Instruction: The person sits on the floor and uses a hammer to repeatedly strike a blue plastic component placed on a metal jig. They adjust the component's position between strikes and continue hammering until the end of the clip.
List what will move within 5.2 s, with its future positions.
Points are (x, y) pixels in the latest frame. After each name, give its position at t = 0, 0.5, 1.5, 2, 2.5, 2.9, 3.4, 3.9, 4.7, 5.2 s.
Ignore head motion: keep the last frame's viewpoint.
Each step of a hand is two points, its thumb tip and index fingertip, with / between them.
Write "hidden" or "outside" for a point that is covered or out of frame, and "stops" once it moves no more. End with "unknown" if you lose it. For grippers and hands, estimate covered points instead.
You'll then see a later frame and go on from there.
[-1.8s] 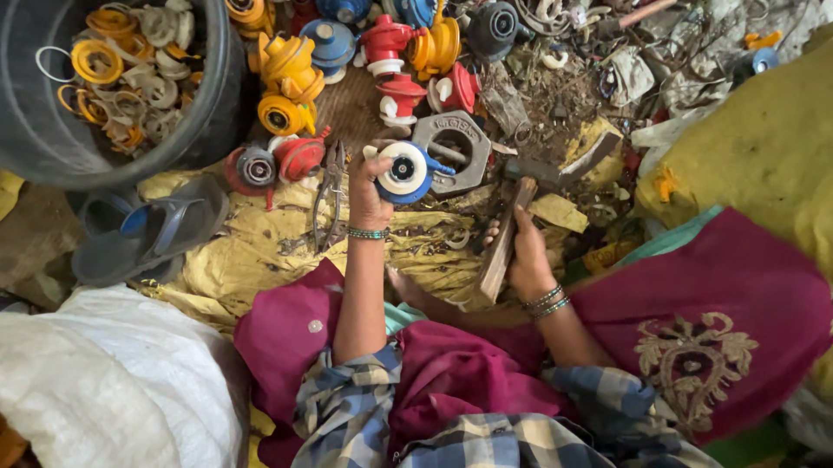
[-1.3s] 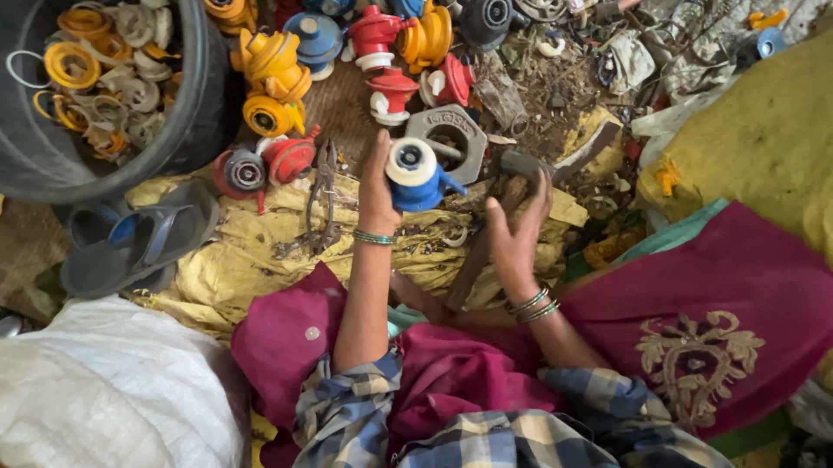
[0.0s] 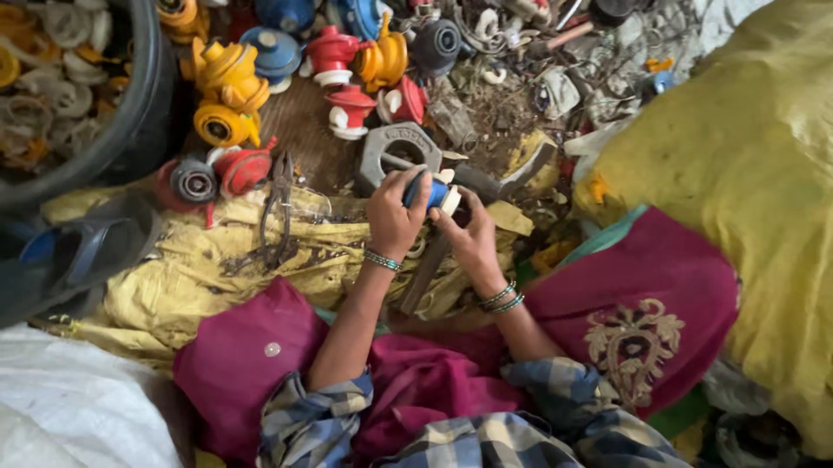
blue gas regulator: (428, 194) (431, 199) (425, 197) (405, 187) (351, 172) (360, 169) (380, 183) (365, 185) (365, 174) (365, 177)
wooden-handled hammer: (440, 241) (440, 241) (440, 241) (440, 241) (440, 241) (440, 241) (446, 235) (464, 229) stops
white plastic ring cap: (450, 200) (449, 197) (443, 214) (425, 194) (370, 167) (378, 160) (400, 177) (380, 171) (355, 151) (380, 164)
left hand: (426, 178)/(421, 168) (443, 195)/(425, 167) (446, 199)/(438, 170) (414, 174)/(407, 159) (341, 145)/(334, 140) (344, 140)/(342, 136) (398, 174)/(372, 155) (367, 159)/(352, 152) (332, 151)/(339, 150) (353, 149)/(328, 137)
right hand: (433, 212)/(449, 188) (440, 217)/(446, 178) (452, 197)/(433, 203) (444, 197)/(431, 190) (459, 205)/(465, 196) (441, 220)/(437, 219) (422, 214)/(448, 210) (456, 187)/(451, 191) (452, 194)/(449, 195) (448, 195)/(447, 197)

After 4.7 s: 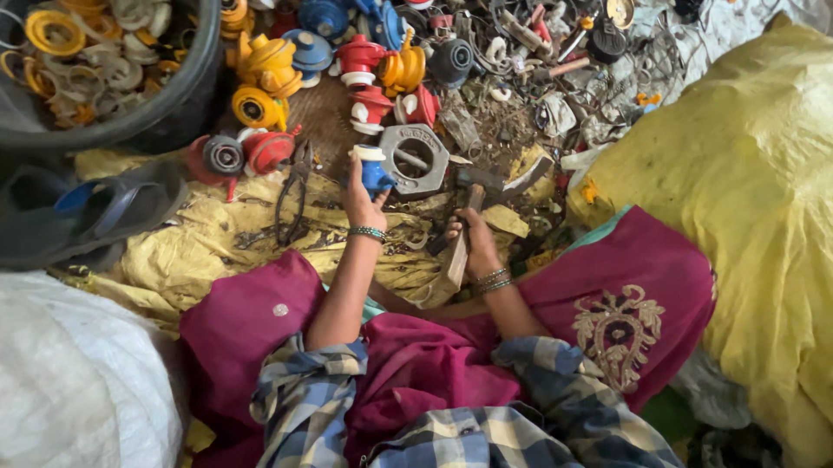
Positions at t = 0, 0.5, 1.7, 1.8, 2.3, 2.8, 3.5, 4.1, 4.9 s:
blue gas regulator: (375, 175) (376, 176) (392, 176) stops
wooden-handled hammer: (466, 221) (464, 224) (481, 194) (496, 184) (493, 185) (477, 194) (543, 173) (526, 168) (617, 135)
white plastic ring cap: (368, 153) (390, 166) (408, 171) stops
left hand: (348, 149)/(353, 153) (368, 148)/(345, 138) (369, 152)/(380, 152) (370, 153)/(382, 156) (372, 153)/(381, 154) (368, 151)/(376, 154) (371, 152)/(376, 156) (366, 151)/(372, 159) (370, 149)/(373, 163)
right hand: (456, 197)/(452, 199) (452, 197)/(450, 200) (472, 223)/(484, 210) (479, 223)/(492, 205) (481, 228)/(490, 211) (478, 225)/(482, 207) (528, 211)/(519, 193) (522, 204)/(512, 197) (533, 193)/(515, 195)

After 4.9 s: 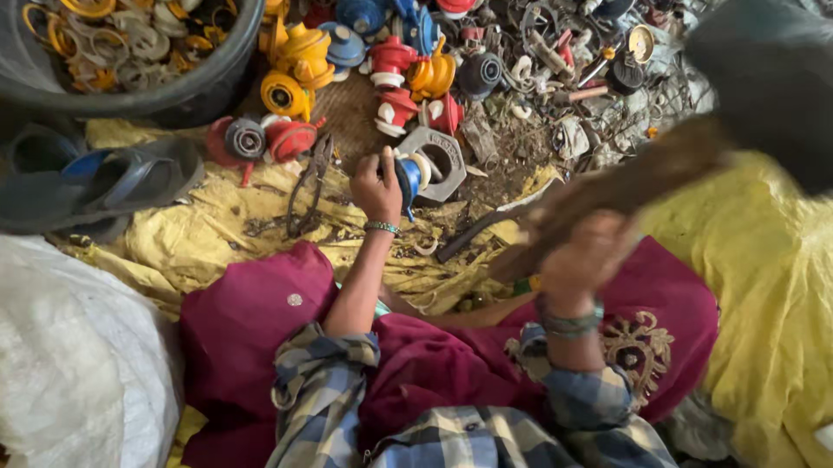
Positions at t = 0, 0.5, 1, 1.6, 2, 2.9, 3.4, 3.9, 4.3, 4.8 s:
wooden-handled hammer: (651, 169) (609, 174) (506, 197) (506, 183) (475, 220) (449, 222) stops
white plastic ring cap: (420, 170) (417, 170) (430, 173) (426, 174) (428, 177) (457, 200) hidden hidden hidden hidden
left hand: (386, 149)/(386, 163) (382, 149)/(387, 155) (395, 152)/(392, 166) (383, 153)/(387, 161) (382, 152)/(389, 161) (377, 143)/(388, 152) (381, 140)/(396, 150) (387, 148)/(399, 158) (380, 149)/(393, 158) (382, 141)/(397, 152)
right hand: (549, 212)/(530, 213) (590, 219)/(577, 207) (510, 224)/(501, 220) (499, 196)/(501, 195) (451, 219)/(483, 180) (457, 211)/(457, 182) (443, 98)/(455, 55) (424, 198)/(431, 161) (444, 192)/(456, 170) (453, 131)/(475, 84)

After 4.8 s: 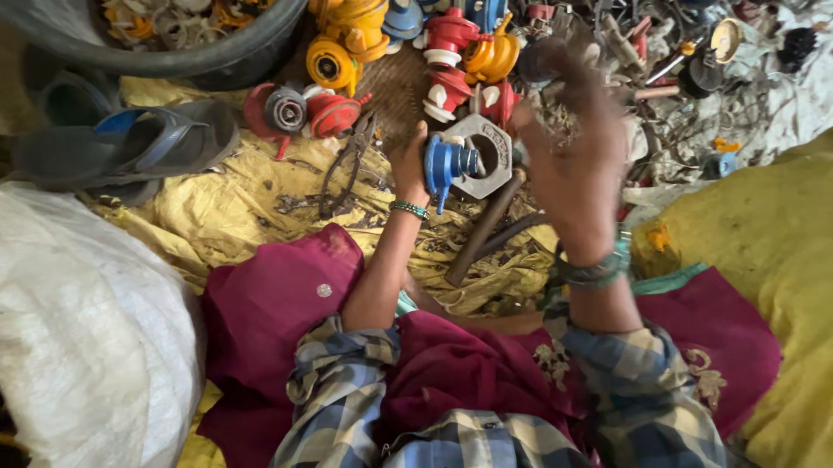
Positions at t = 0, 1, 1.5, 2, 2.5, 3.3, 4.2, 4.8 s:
blue gas regulator: (445, 162) (450, 161) (458, 165) (468, 182) (450, 185) (390, 170) (390, 143) (416, 139)
small metal coil spring: (472, 161) (473, 159) hidden hidden hidden (437, 174) hidden hidden
left hand: (423, 121)/(437, 134) (426, 117)/(435, 128) (453, 120)/(443, 139) (487, 151)/(468, 154) (462, 150)/(446, 156) (367, 116)/(384, 131) (359, 126)/(378, 119) (376, 113)/(403, 107)
right hand: (513, 126)/(547, 76) (449, 101)/(474, 74) (563, 227)/(565, 197) (575, 244)/(591, 206) (556, 265)/(571, 219) (484, 244)/(490, 202) outside (531, 248)/(529, 213)

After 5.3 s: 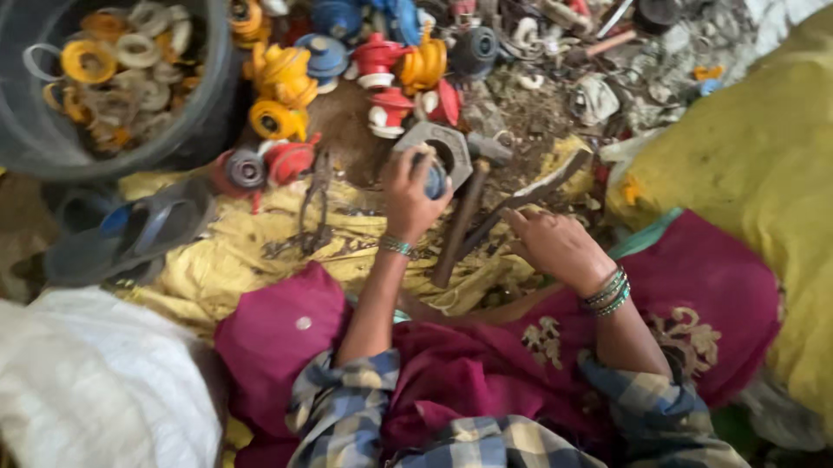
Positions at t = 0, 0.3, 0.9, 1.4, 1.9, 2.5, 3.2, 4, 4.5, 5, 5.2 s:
blue gas regulator: (428, 177) (432, 183) (408, 177) (389, 171) (395, 173) (400, 174) (404, 173) (397, 171) (391, 174) (376, 159) (373, 161)
curved metal blade: (523, 195) (523, 195) (523, 195) (530, 188) (535, 187) (483, 115) (427, 159) (510, 192) (505, 189) (506, 185) (500, 186)
left hand: (449, 177)/(433, 148) (446, 181)/(435, 153) (377, 157)/(389, 151) (371, 150)/(381, 157) (385, 142)/(378, 144) (384, 147)/(380, 150) (397, 152)/(384, 153) (357, 151)/(395, 143) (358, 152)/(379, 152) (378, 157)/(356, 141) (382, 155)/(358, 141)
right hand: (510, 246)/(505, 207) (506, 245)/(501, 205) (482, 230)/(487, 200) (473, 202)/(498, 203) (486, 180)/(543, 167) (487, 198)/(496, 177) (445, 213)/(455, 189) (486, 193)/(489, 192) (492, 183)/(485, 187) (486, 182)/(477, 187) (468, 191)/(467, 192)

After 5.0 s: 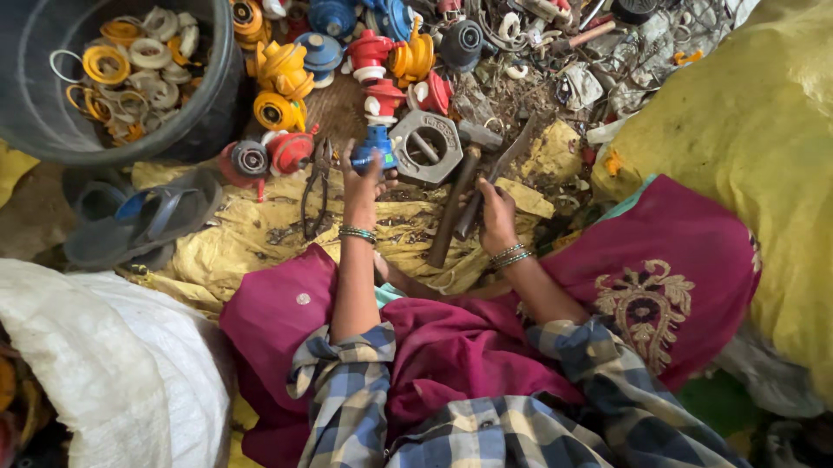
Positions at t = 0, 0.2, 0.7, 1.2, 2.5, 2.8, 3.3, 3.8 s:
curved metal blade: (498, 172) (493, 172) (503, 182) (435, 129) (411, 149) (444, 102) (420, 120) (421, 149)
left hand: (375, 148)/(354, 136) (379, 147)/(356, 136) (365, 147)/(358, 137) (384, 161)/(359, 141) (388, 155)/(358, 138) (382, 155)/(359, 141) (384, 157)/(359, 145) (388, 156)/(371, 145)
right hand: (478, 168)/(470, 174) (461, 177)/(461, 179) (478, 180)/(480, 183) (444, 193)/(450, 182) (431, 190)/(440, 172) (448, 190)/(458, 168) (442, 196)/(454, 182) (431, 196)/(447, 181)

